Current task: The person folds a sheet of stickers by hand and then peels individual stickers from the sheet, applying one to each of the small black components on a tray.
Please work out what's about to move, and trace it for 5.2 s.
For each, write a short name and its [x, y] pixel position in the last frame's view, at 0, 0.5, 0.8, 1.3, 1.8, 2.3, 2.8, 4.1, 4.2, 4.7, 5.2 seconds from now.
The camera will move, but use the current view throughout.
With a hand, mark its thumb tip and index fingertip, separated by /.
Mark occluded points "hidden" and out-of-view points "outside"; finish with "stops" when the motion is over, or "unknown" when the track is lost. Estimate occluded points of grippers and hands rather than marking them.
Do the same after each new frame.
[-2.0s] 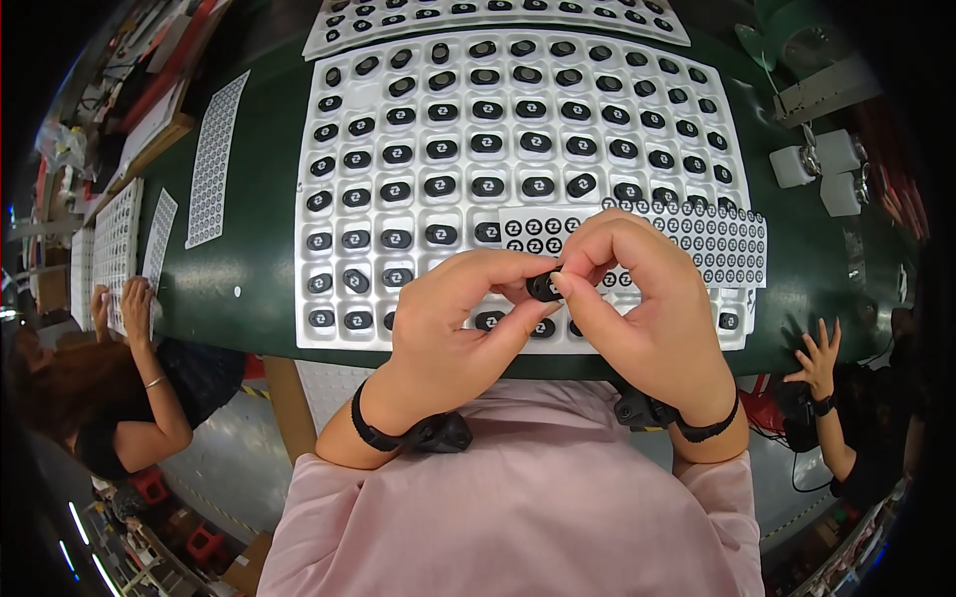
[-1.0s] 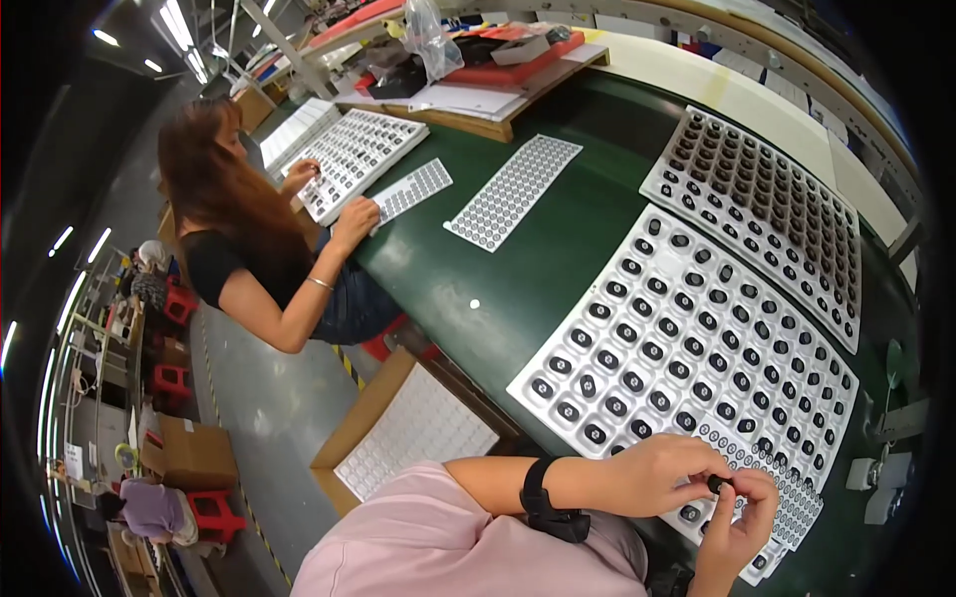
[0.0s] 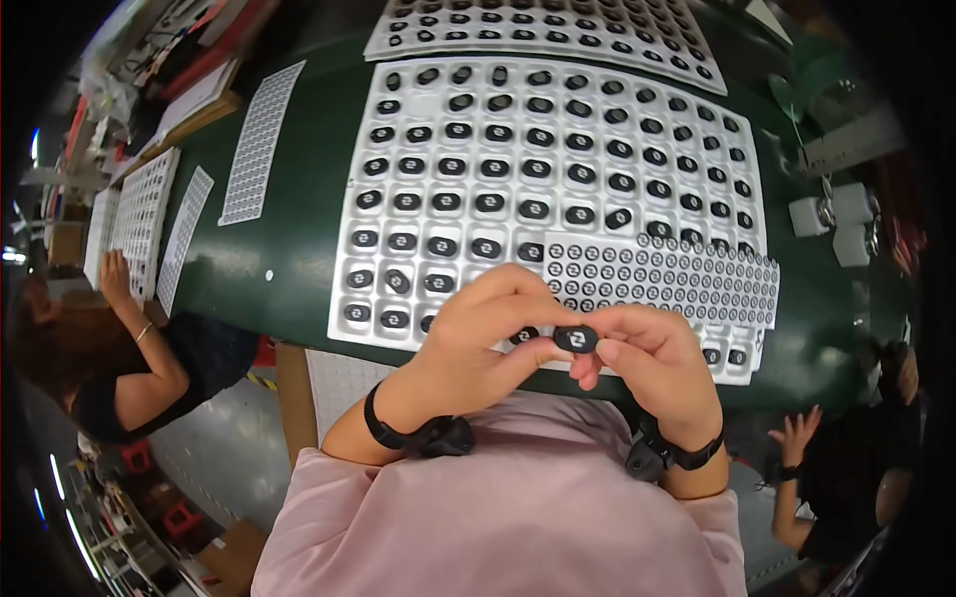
small black oval component: [575, 339] [575, 343] [580, 338] [599, 348] [632, 321] [651, 338] [569, 342] [420, 105] [421, 106] [455, 99] [417, 107]
small black oval component: [460, 101] [460, 101] [460, 101] [460, 101] [460, 101] [460, 101] [460, 101] [460, 101] [460, 101] [460, 101] [529, 188]
left hand: [557, 351]/[576, 318] [557, 354]/[573, 323] [560, 348]/[576, 320] [584, 357]/[601, 324] [253, 190]/[218, 150] [162, 182]/[168, 176] [525, 365]/[542, 330] [416, 112]/[406, 100] [420, 109]/[408, 97] [453, 108]/[440, 96] [512, 213]/[509, 181]
right hand: [596, 346]/[572, 330] [592, 348]/[571, 339] [592, 342]/[574, 333] [604, 339]/[596, 340] [631, 323]/[636, 335] [645, 343]/[658, 345] [565, 342]/[574, 341] [623, 379]/[613, 367] [623, 380]/[614, 368] [625, 375]/[616, 366] [618, 367]/[614, 362]

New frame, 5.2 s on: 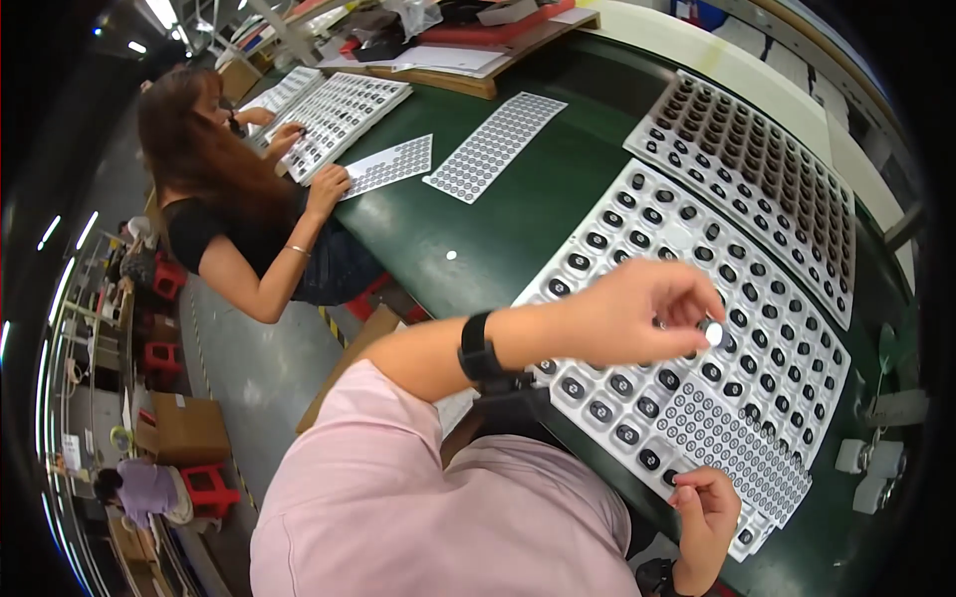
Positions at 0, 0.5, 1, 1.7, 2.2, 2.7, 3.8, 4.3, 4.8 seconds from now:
small black oval component: [713, 333] [672, 391] [675, 409] [679, 419] [692, 436] [683, 457] hidden [715, 439] [669, 423]
left hand: [700, 343]/[708, 321] [660, 404]/[682, 376] [658, 426]/[685, 398] [664, 436]/[687, 408] [673, 452]/[702, 426] [672, 456]/[700, 443] [681, 462]/[693, 444] [699, 455]/[714, 435] [657, 436]/[685, 414]
right hand: [680, 489]/[679, 484] [673, 486]/[670, 478] [673, 485]/[670, 478] [671, 482]/[667, 474] [680, 477]/[683, 468] [737, 443]/[746, 437] [749, 424]/[753, 427] [759, 440]/[762, 444] [718, 446]/[725, 445]

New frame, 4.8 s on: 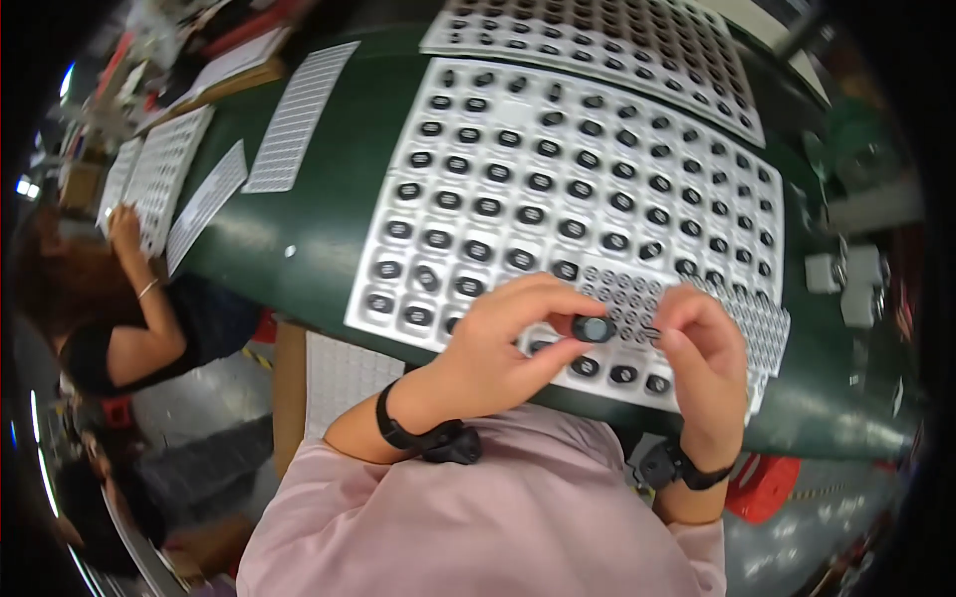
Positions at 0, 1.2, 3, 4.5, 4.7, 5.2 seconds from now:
small black oval component: [593, 328] [606, 342] [520, 119] [534, 110] stops
small black oval component: [551, 118] [551, 118] [551, 118] [665, 351] [669, 332] [644, 326]
partly used sticker sheet: [654, 310] [654, 310] [654, 310] [654, 310] [654, 310] [742, 328]
round black logo sticker: [653, 333] [619, 343] [521, 119] [562, 115] [562, 115] hidden
left hand: [584, 351]/[605, 316] [581, 356]/[600, 327] [516, 135]/[511, 111] [648, 360]/[668, 335] [652, 341]/[664, 319] [635, 341]/[643, 318]
right hand: [663, 337]/[672, 334] [621, 346]/[630, 345] [669, 351]/[668, 331] [711, 300]/[720, 298] [701, 289]/[708, 286] [681, 285]/[689, 286]

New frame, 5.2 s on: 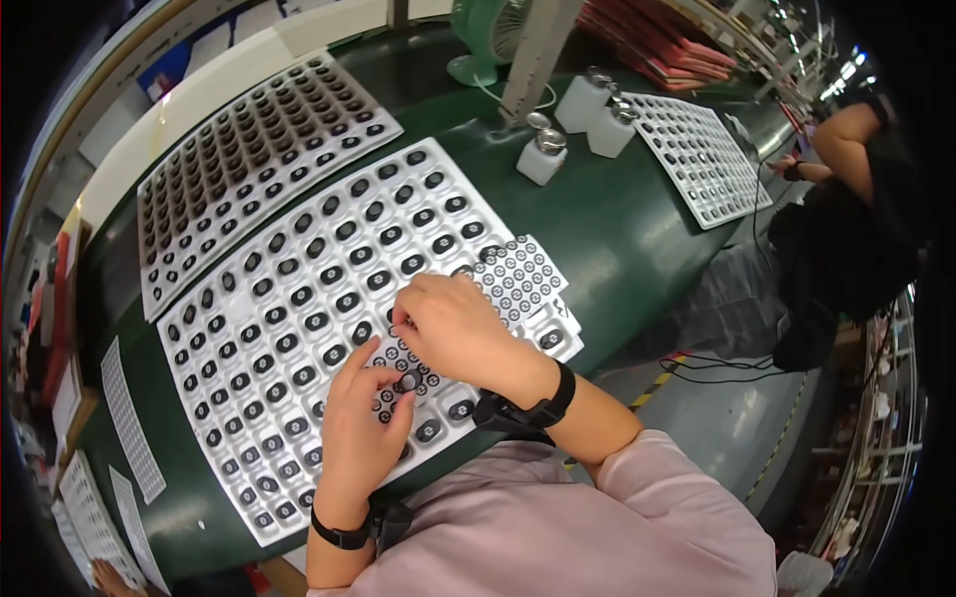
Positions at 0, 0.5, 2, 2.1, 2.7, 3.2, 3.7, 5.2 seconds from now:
small black oval component: [408, 382] [406, 381] [389, 295] [416, 271] [461, 288] [530, 349] [517, 346] [486, 328]
partly used sticker sheet: [471, 306] [471, 299] [508, 307] stops
round black logo sticker: hidden hidden [566, 156] [536, 158] [506, 236] [505, 286] [513, 274] [528, 304]
left hand: [410, 401]/[396, 383] [406, 399]/[394, 381] [404, 320]/[375, 278] [429, 300]/[399, 249] [482, 313]/[454, 272] [523, 374]/[543, 342] [520, 364]/[529, 331] [501, 353]/[483, 313]
right hand: [403, 326]/[409, 320] [401, 327]/[408, 323] [574, 145]/[573, 154] [543, 144]/[548, 155] [511, 221]/[521, 221] [509, 274]/[520, 270] [518, 263]/[524, 258] [530, 289]/[539, 285]

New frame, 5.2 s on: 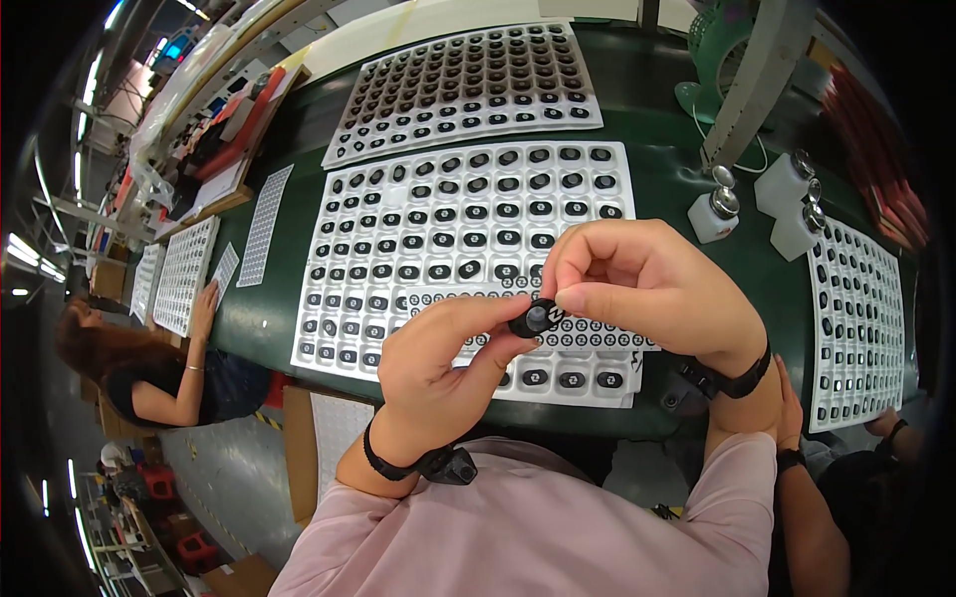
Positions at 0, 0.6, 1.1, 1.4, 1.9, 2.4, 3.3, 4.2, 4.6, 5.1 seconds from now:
small black oval component: [535, 318] [538, 308] [539, 308] [539, 309] [536, 277] [545, 229] [517, 204] [601, 246] [616, 295] [595, 342]
long white sticker sheet: [263, 225] [263, 225] [263, 225] [263, 225] [263, 225] [263, 225] [263, 225] [263, 225] [269, 219] [232, 208]
round black logo sticker: [556, 313] [545, 310] [544, 308] [544, 309] [539, 277] [546, 229] [518, 202] [603, 245] [618, 294] [600, 360]
right hand: [566, 303]/[577, 306] [559, 307]/[572, 302] [555, 308]/[571, 299] [554, 309]/[569, 300] [547, 265]/[549, 260] [555, 207]/[538, 212] [591, 208]/[564, 192] [601, 268]/[600, 233] [612, 310]/[622, 277] [592, 350]/[599, 325]

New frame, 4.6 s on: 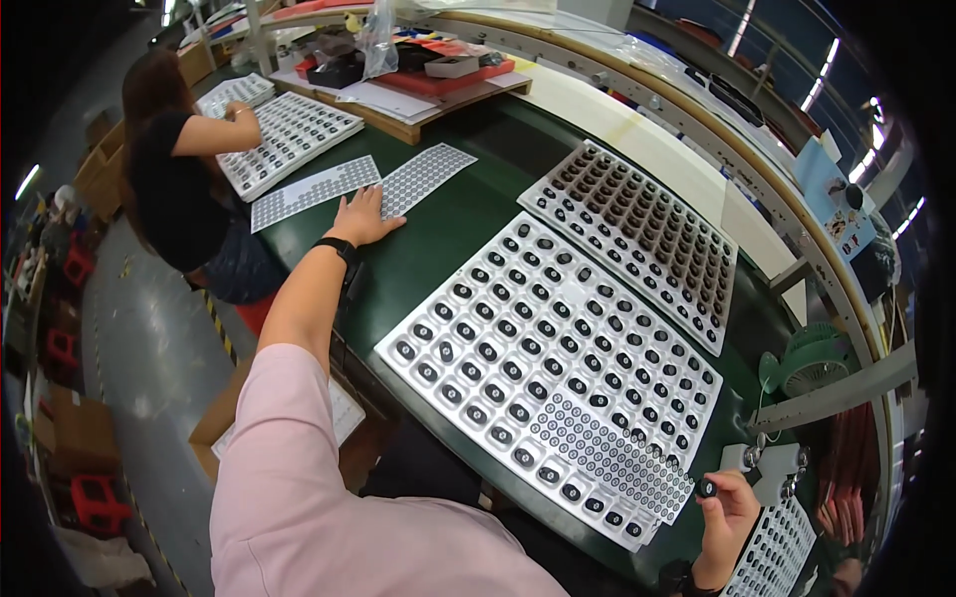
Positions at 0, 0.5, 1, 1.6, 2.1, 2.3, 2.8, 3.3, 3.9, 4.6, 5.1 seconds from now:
small black oval component: [705, 488] [684, 509] [619, 541] [673, 575] [735, 567] [733, 562] [734, 535] [717, 557] [730, 536] hidden hidden
long white sticker sheet: [420, 178] [436, 150] [650, 384] [764, 431] [781, 585] stops
round black logo sticker: [707, 488] [663, 518] [620, 541] [675, 576] [735, 570] [733, 563] [734, 535] hidden hidden hidden hidden
left hand: [395, 212]/[376, 192] [400, 173]/[388, 162] [563, 339]/[601, 293] [778, 503]/[799, 474] [718, 577]/[744, 563] [719, 565]/[739, 558] [727, 541]/[740, 540] [712, 560]/[729, 551] [687, 547]/[706, 535] [540, 451]/[548, 448] [539, 451]/[548, 451]
right hand: [704, 497]/[709, 479] [684, 514]/[688, 500] [613, 552]/[620, 536] [667, 580]/[681, 568] [728, 570]/[745, 555] [725, 567]/[744, 548] [714, 554]/[727, 548] [714, 553]/[723, 536] [728, 546]/[734, 529] [739, 563]/[747, 546] [735, 579]/[744, 564]

